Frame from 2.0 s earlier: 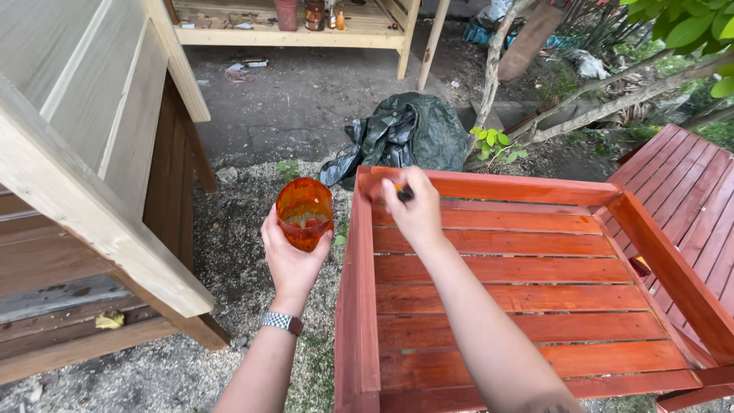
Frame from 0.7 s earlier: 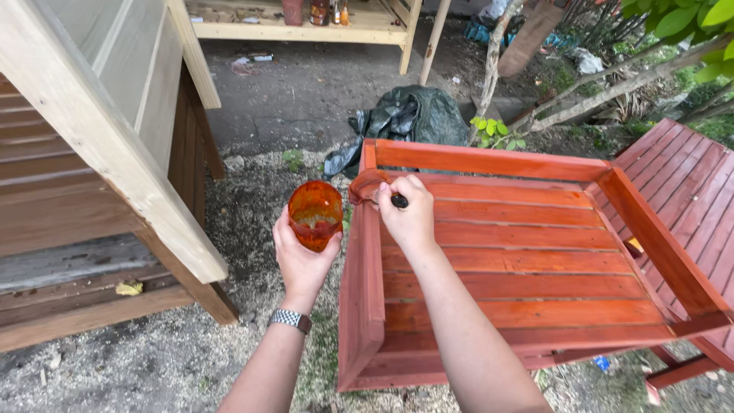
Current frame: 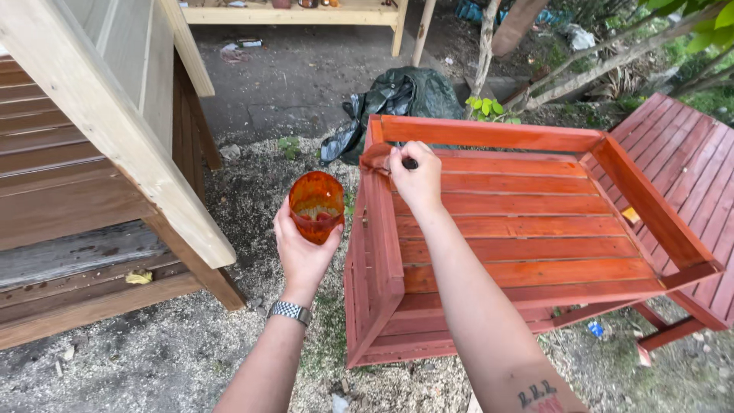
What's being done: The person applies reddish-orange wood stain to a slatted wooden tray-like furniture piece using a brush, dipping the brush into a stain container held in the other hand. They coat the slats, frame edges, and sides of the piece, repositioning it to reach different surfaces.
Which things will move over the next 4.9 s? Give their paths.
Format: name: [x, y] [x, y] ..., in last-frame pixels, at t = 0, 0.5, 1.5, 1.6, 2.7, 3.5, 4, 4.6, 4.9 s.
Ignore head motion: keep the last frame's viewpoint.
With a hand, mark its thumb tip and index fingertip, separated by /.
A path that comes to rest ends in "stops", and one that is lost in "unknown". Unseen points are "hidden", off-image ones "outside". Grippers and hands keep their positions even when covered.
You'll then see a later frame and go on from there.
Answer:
orange-stained plastic cup: [317, 206] [332, 205] [316, 250] [314, 256] [327, 279] [320, 287] [339, 245] [372, 218] [407, 214]
paintbrush with yellow and black handle: [385, 163] [398, 225] [417, 288] [428, 266] [415, 252] [423, 258] [484, 242] [414, 232] [429, 202]
left hand: [338, 229]/[288, 198] [348, 231]/[303, 191] [337, 277]/[284, 237] [335, 283]/[282, 243] [350, 305]/[294, 267] [345, 312]/[290, 277] [356, 273]/[302, 228] [381, 248]/[355, 197] [405, 243]/[387, 182]
right hand: [394, 150]/[405, 161] [410, 222]/[419, 235] [437, 265]/[446, 286] [450, 237]/[452, 261] [442, 247]/[448, 268] [452, 254]/[445, 267] [548, 244]/[528, 251] [399, 227]/[411, 226] [413, 188]/[418, 189]

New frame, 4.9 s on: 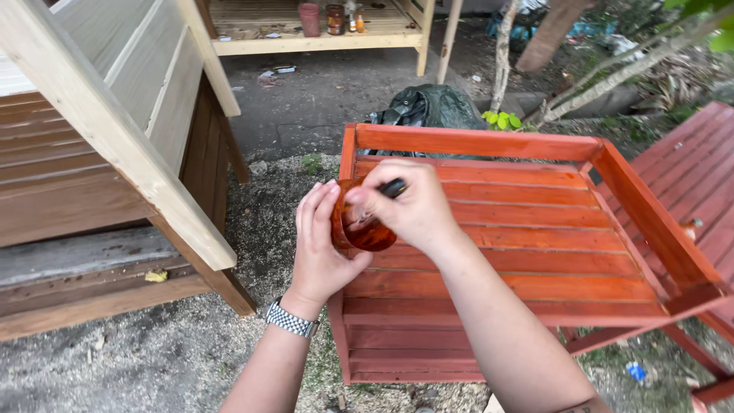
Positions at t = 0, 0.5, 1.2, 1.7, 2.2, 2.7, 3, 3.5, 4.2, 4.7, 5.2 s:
orange-stained plastic cup: [361, 218] [396, 206] [398, 250] [386, 262] [393, 248] [381, 241] [373, 236] [372, 228] [377, 228] [368, 228] [357, 226]
paintbrush with yellow and black handle: [370, 204] [429, 199] [430, 250] [411, 258] [409, 245] [399, 237] [396, 230] [393, 219] [396, 219] [389, 216] [390, 201]
left hand: [365, 247]/[336, 186] [407, 236]/[365, 194] [407, 277]/[372, 234] [398, 291]/[362, 246] [401, 274]/[368, 236] [393, 266]/[356, 233] [387, 263]/[345, 232] [385, 251]/[345, 221] [390, 254]/[352, 218] [385, 250]/[343, 222] [381, 242]/[331, 220]
right hand: [351, 190]/[363, 192] [482, 163]/[447, 179] [467, 259]/[441, 243] [432, 272]/[427, 263] [436, 253]/[425, 245] [424, 242]/[414, 235] [422, 227]/[411, 221] [415, 228]/[405, 219] [428, 210]/[404, 203] [419, 209]/[397, 200] [420, 207]/[416, 209]

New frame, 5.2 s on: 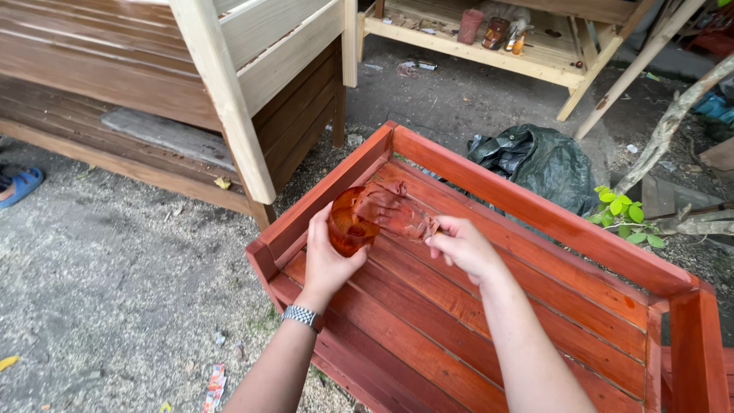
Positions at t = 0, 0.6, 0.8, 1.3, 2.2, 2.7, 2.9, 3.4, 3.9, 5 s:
orange-stained plastic cup: [352, 220] [326, 245] [330, 252] [319, 255] [297, 273] [297, 272] [298, 271] [289, 281] [234, 309] [208, 326]
paintbrush with yellow and black handle: [404, 217] [405, 165] [389, 165] [392, 160] [394, 162] [380, 178] [353, 222] [364, 188] [307, 246] [344, 226]
left hand: [366, 246]/[332, 203] [342, 272]/[304, 229] [343, 281]/[308, 235] [333, 282]/[297, 237] [311, 302]/[279, 257] [312, 301]/[279, 256] [312, 299]/[283, 255] [302, 312]/[267, 263] [252, 339]/[214, 295] [229, 355]/[188, 313]
right hand: [429, 237]/[425, 237] [405, 187]/[407, 175] [393, 188]/[394, 177] [396, 183]/[397, 173] [402, 187]/[398, 174] [382, 199]/[379, 191] [368, 244]/[359, 229] [371, 210]/[369, 194] [318, 278]/[319, 252] [348, 258]/[341, 240]

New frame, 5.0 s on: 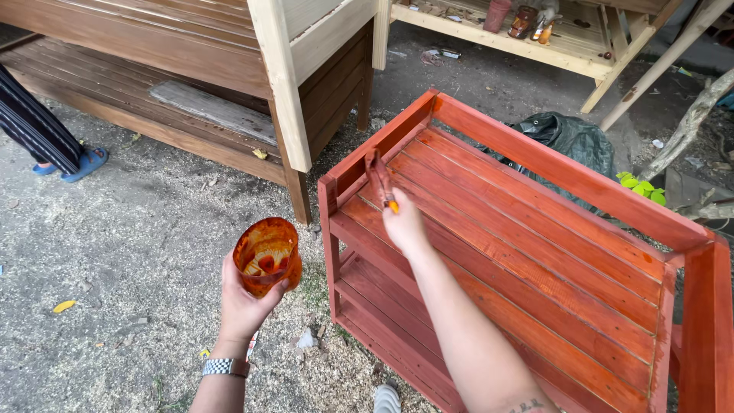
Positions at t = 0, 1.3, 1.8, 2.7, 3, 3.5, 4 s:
orange-stained plastic cup: [267, 257] [253, 264] [275, 261] [266, 268] [267, 268] [339, 241] [375, 216]
paintbrush with yellow and black handle: [382, 184] [341, 217] [345, 201] [334, 247] [327, 247] [444, 171] [422, 145]
left hand: [284, 282]/[251, 245] [271, 292]/[233, 256] [290, 290]/[252, 246] [281, 294]/[242, 253] [283, 294]/[243, 253] [351, 271]/[320, 224] [386, 244]/[355, 198]
right hand: [385, 212]/[378, 197] [348, 250]/[349, 229] [348, 231]/[347, 213] [334, 266]/[339, 258] [335, 263]/[337, 256] [455, 190]/[456, 171] [433, 152]/[428, 145]

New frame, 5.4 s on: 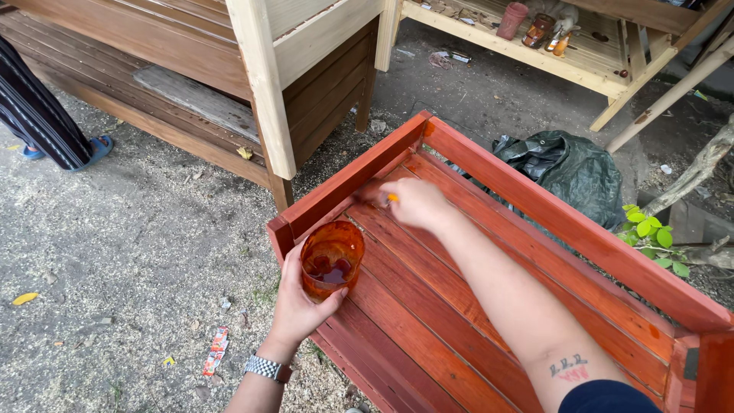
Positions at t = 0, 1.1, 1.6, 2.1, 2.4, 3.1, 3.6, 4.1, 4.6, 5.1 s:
orange-stained plastic cup: [331, 258] [265, 280] [256, 284] [258, 282] [252, 277] [254, 279] [255, 277] [251, 277] [241, 277] [240, 281]
paintbrush with yellow and black handle: [378, 195] [336, 231] [334, 234] [346, 231] [379, 233] [341, 227] [321, 230] [339, 234] [350, 252] [320, 270]
left hand: [343, 291]/[313, 237] [282, 309]/[243, 263] [275, 315]/[234, 267] [276, 313]/[235, 266] [271, 310]/[233, 266] [275, 312]/[235, 265] [274, 310]/[238, 266] [272, 309]/[229, 262] [263, 308]/[219, 265] [263, 310]/[218, 266]
right hand: [399, 202]/[386, 200] [363, 232]/[352, 225] [362, 236]/[347, 230] [374, 242]/[360, 229] [399, 240]/[392, 242] [357, 232]/[357, 239] [341, 233]/[342, 240] [356, 236]/[356, 241] [376, 268]/[365, 248] [348, 272]/[335, 269]

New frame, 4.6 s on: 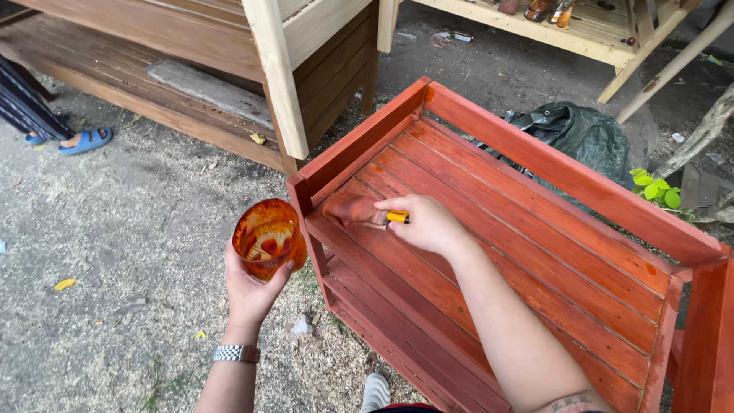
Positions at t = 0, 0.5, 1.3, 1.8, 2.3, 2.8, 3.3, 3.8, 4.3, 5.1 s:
orange-stained plastic cup: [268, 237] [268, 240] [298, 236] [393, 242] [392, 242] [308, 227] [306, 221] [327, 211] [344, 206] [359, 197]
paintbrush with yellow and black handle: [365, 213] [338, 230] [358, 227] [504, 340] [545, 284] [402, 189] [392, 203] [402, 166] [448, 199] [464, 187]
left hand: [290, 264]/[248, 227] [289, 265]/[247, 228] [313, 265]/[277, 219] [395, 273]/[379, 219] [399, 273]/[377, 220] [325, 255]/[289, 212] [323, 248]/[287, 208] [341, 240]/[308, 196] [359, 234]/[327, 190] [372, 225]/[340, 180]
right hand: [390, 227]/[378, 209] [364, 229]/[352, 229] [380, 238]/[365, 226] [545, 367]/[522, 344] [562, 318]/[571, 300] [424, 179]/[432, 175] [401, 200]/[407, 198] [408, 149]/[419, 155] [454, 165]/[462, 179] [473, 151]/[478, 162]

